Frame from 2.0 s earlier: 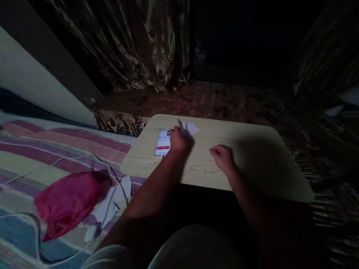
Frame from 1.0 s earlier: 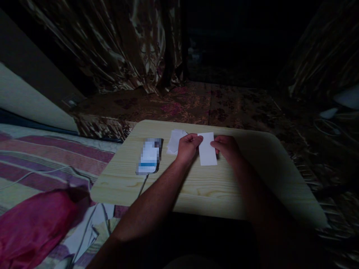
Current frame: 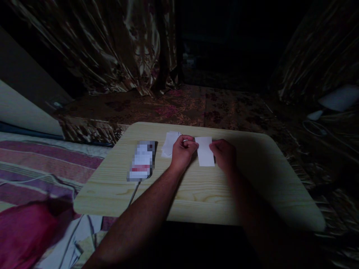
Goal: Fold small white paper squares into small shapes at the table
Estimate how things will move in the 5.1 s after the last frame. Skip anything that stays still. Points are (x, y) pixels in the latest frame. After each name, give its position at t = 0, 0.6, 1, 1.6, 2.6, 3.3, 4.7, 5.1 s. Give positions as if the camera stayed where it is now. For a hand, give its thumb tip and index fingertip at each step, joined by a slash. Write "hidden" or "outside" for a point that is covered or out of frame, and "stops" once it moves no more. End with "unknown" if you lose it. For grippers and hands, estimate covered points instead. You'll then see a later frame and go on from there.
left hand: (199, 144)/(192, 140) (201, 147)/(202, 144) (203, 146)/(202, 146) (201, 145)/(200, 146) (211, 153)/(209, 141) (211, 153)/(208, 145) (208, 149)/(206, 144) (207, 148)/(205, 145)

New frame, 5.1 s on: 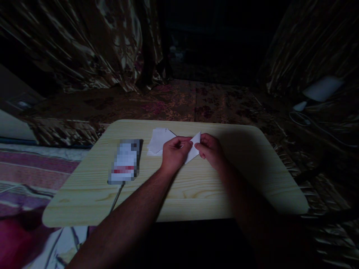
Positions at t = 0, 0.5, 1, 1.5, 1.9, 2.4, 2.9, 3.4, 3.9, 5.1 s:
right hand: (195, 145)/(196, 143) (195, 142)/(198, 145) (195, 142)/(198, 145) (197, 140)/(200, 147) (199, 138)/(200, 146) (202, 137)/(203, 142) (202, 137)/(203, 142) (204, 137)/(203, 141) (204, 138)/(204, 142) (196, 142)/(195, 146)

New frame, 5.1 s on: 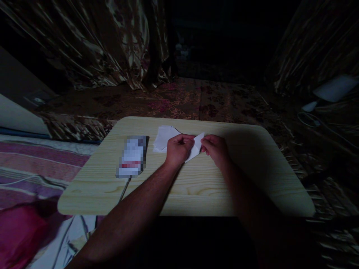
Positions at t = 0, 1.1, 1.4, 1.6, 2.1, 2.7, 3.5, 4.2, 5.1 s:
right hand: (201, 140)/(200, 144) (198, 147)/(198, 149) (198, 149)/(198, 152) (198, 149)/(198, 153) (201, 140)/(202, 143) (206, 137)/(207, 139) (204, 138)/(205, 141) (209, 136)/(207, 140) (205, 138)/(206, 143)

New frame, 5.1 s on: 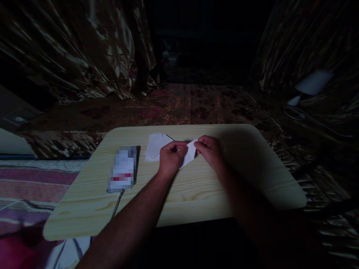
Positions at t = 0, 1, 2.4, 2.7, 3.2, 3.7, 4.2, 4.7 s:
right hand: (194, 143)/(197, 147) (191, 148)/(190, 147) (193, 148)/(191, 147) (192, 144)/(193, 144) (191, 150)/(191, 151) stops

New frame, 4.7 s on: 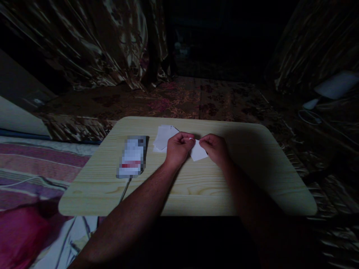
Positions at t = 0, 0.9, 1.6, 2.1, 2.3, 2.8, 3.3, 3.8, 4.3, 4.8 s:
left hand: (197, 140)/(194, 138) (197, 143)/(193, 139) (197, 143)/(194, 139) (198, 143)/(194, 139) (198, 142)/(194, 139) (199, 143)/(195, 140) (197, 141)/(194, 140) (195, 141)/(193, 141) (197, 144)/(192, 148) (196, 145)/(191, 151)

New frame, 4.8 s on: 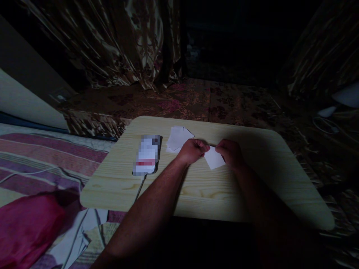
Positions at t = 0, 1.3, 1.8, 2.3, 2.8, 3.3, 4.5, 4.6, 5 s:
small white sheet of paper: (213, 158) (216, 156) (213, 153) (215, 153) (213, 150) stops

